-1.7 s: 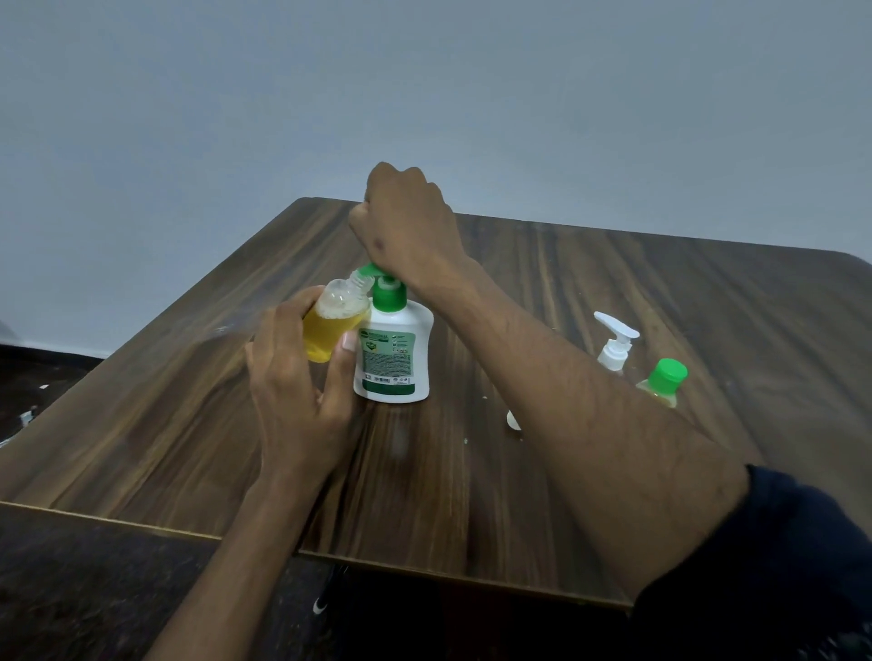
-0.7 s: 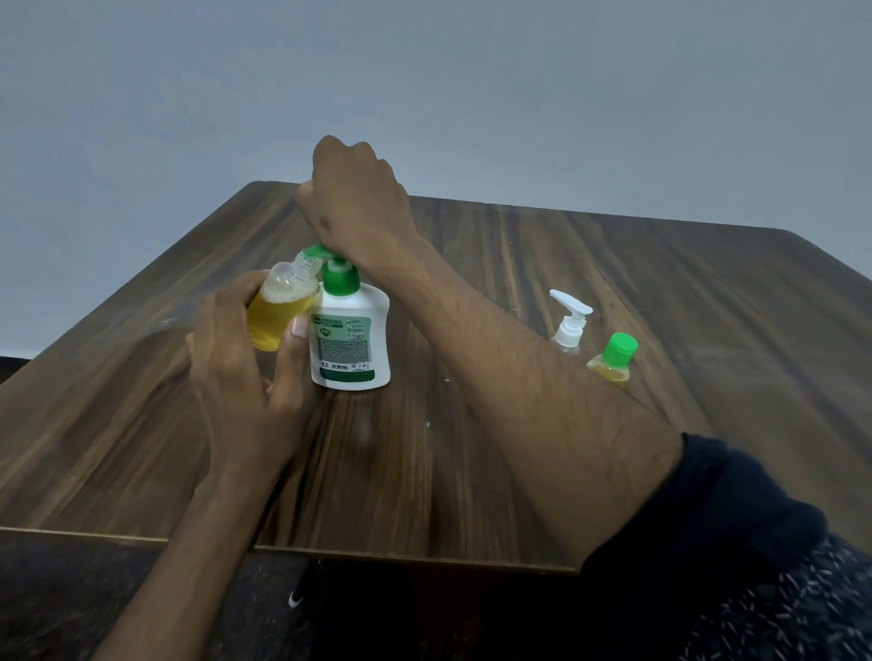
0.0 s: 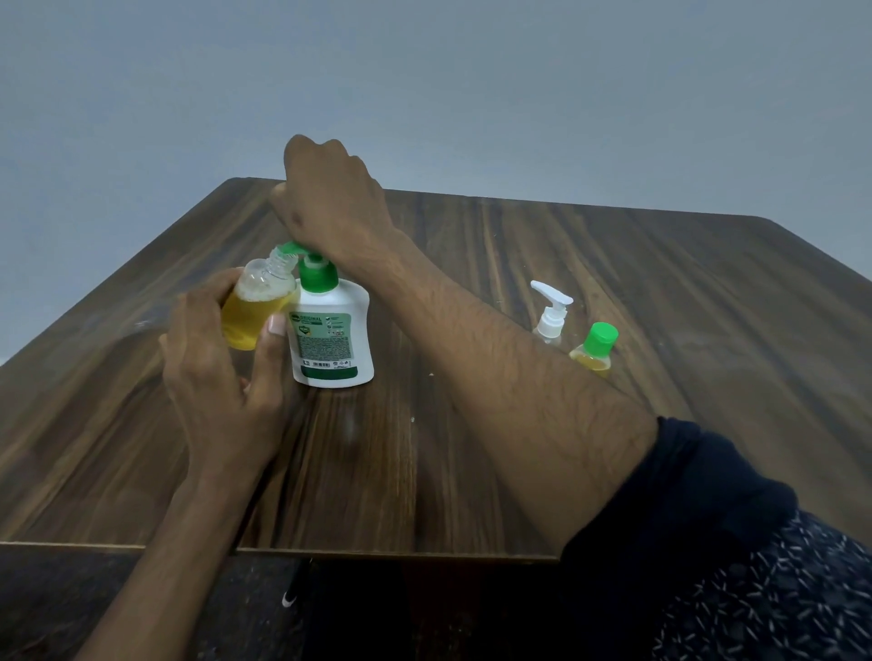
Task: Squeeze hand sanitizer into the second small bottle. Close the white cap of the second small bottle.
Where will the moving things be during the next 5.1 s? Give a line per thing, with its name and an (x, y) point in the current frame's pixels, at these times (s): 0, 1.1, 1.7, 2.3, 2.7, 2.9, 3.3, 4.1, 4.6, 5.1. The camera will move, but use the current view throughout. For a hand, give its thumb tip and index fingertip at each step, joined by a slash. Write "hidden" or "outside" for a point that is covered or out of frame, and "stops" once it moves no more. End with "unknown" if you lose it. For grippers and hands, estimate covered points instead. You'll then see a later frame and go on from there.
small clear bottle of yellow liquid: (256, 304) (257, 304) (261, 301) (261, 303) (264, 302) (263, 302) (264, 301) (261, 304) (262, 308) (272, 312)
left hand: (270, 318)/(243, 287) (272, 318)/(245, 288) (272, 314)/(249, 285) (269, 316)/(249, 286) (270, 315)/(250, 286) (271, 316)/(250, 284) (270, 315)/(250, 284) (270, 317)/(244, 284) (276, 318)/(248, 296) (292, 316)/(249, 302)
right hand: (301, 181)/(308, 183) (302, 183)/(314, 191) (304, 178)/(310, 179) (307, 186)/(317, 190) (309, 184)/(318, 187) (306, 185)/(316, 189) (308, 190)/(317, 190) (306, 178)/(315, 180) (325, 127)/(334, 147) (434, 287)/(427, 287)

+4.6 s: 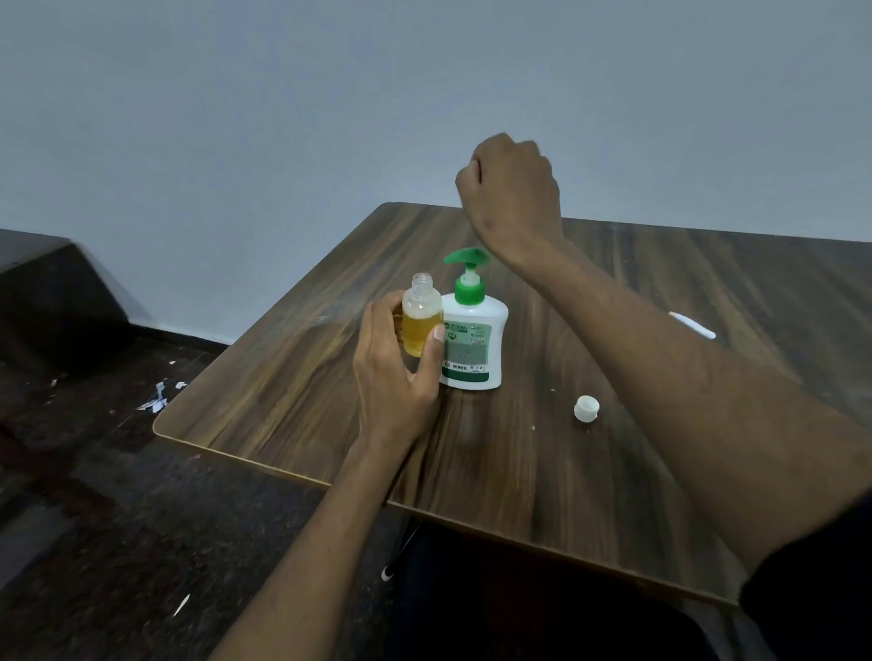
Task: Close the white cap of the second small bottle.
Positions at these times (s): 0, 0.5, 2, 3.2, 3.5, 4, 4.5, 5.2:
small clear bottle of yellow liquid: (422, 318) (430, 323) (589, 394) stops
small white cap: (586, 409) (586, 409) (620, 358) (606, 358) (602, 354) (600, 352) (602, 361) (600, 361)
left hand: (433, 327)/(413, 307) (445, 326)/(414, 312) (598, 410)/(583, 378) (593, 413)/(582, 381) (594, 412)/(580, 382) stops
right hand: (489, 175)/(496, 191) (573, 313)/(565, 312) (624, 370)/(616, 350) (566, 368)/(610, 343) (602, 380)/(661, 373) (618, 380)/(609, 310) (571, 356)/(640, 368) (587, 362)/(587, 349)

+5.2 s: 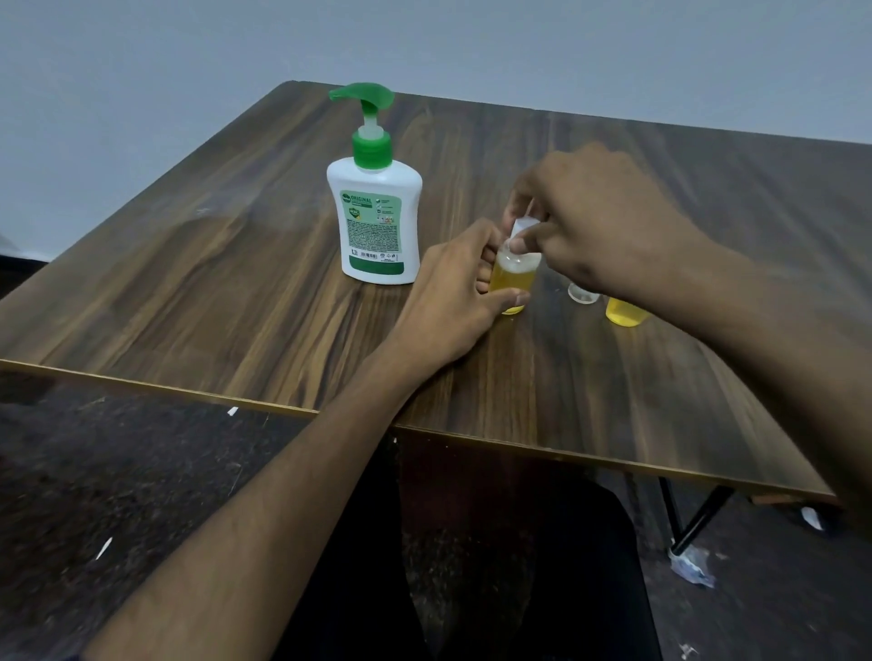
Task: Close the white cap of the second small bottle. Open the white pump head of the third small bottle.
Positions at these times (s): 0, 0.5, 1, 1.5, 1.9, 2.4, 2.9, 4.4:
small clear bottle of yellow liquid: (514, 275) (518, 276) (534, 279) (505, 263) (491, 238) (490, 232) (500, 228) (500, 228)
small white cap: (525, 230) (527, 231) (541, 234) (510, 221) (496, 198) (497, 191) (505, 187) (505, 187)
small green-capped bottle: (628, 309) (628, 309) (670, 291) (564, 279) (535, 237) (537, 226) stops
small clear bottle with white pump: (585, 290) (585, 290) (585, 290) (585, 290) (613, 220) (585, 230) (514, 190) (540, 287)
left hand: (521, 298)/(499, 265) (520, 302)/(506, 265) (530, 303)/(526, 258) (500, 285)/(497, 231) (489, 265)/(483, 220) (487, 269)/(474, 216) (484, 295)/(451, 210) (540, 314)/(531, 273)
right hand: (511, 234)/(511, 219) (699, 173)/(722, 116) (640, 321)/(655, 271) (546, 304)/(559, 287) (528, 260)/(547, 248) (633, 201)/(663, 194) (544, 221)/(534, 181) (544, 247)/(556, 193)

